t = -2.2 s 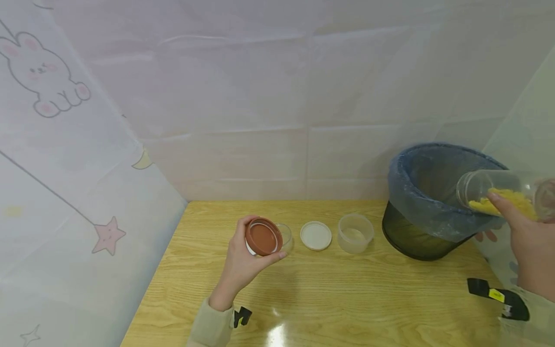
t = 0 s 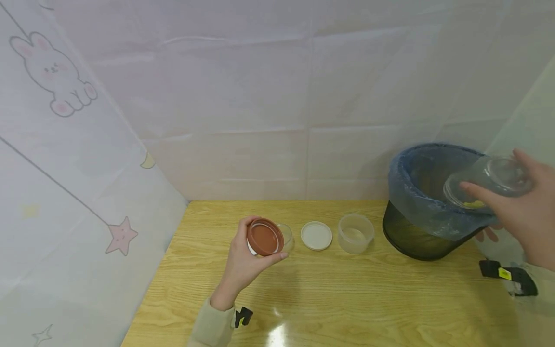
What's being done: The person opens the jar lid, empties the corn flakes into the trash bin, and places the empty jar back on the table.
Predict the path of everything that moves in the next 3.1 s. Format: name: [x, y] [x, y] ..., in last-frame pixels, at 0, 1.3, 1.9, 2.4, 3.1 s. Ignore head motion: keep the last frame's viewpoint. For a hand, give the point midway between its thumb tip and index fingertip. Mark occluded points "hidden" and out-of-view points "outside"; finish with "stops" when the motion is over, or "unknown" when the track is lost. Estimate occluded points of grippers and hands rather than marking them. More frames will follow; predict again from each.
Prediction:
clear plastic jar: [487, 183] [480, 185] [482, 179] [476, 174] [444, 181]
right hand: [509, 165] [499, 162] [503, 163] [498, 168] [467, 188]

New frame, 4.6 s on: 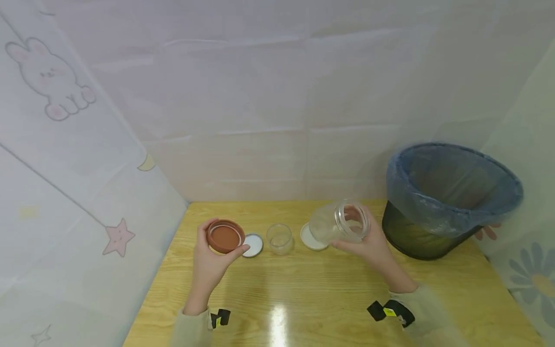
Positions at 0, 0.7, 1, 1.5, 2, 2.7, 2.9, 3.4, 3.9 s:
clear plastic jar: [339, 223] [256, 262] [239, 268] [233, 267] [230, 254] [230, 245] [228, 243] [226, 237] [228, 236]
red-brown jar lid: [225, 236] [201, 255] [189, 256] [190, 259] [192, 258] [196, 250] stops
left hand: [237, 234] [209, 253] [196, 256] [196, 260] [193, 260] [195, 256] [195, 255] [195, 254] [193, 245]
right hand: [345, 225] [260, 266] [241, 268] [236, 265] [235, 252] [235, 244] [235, 242] [233, 235] [234, 233]

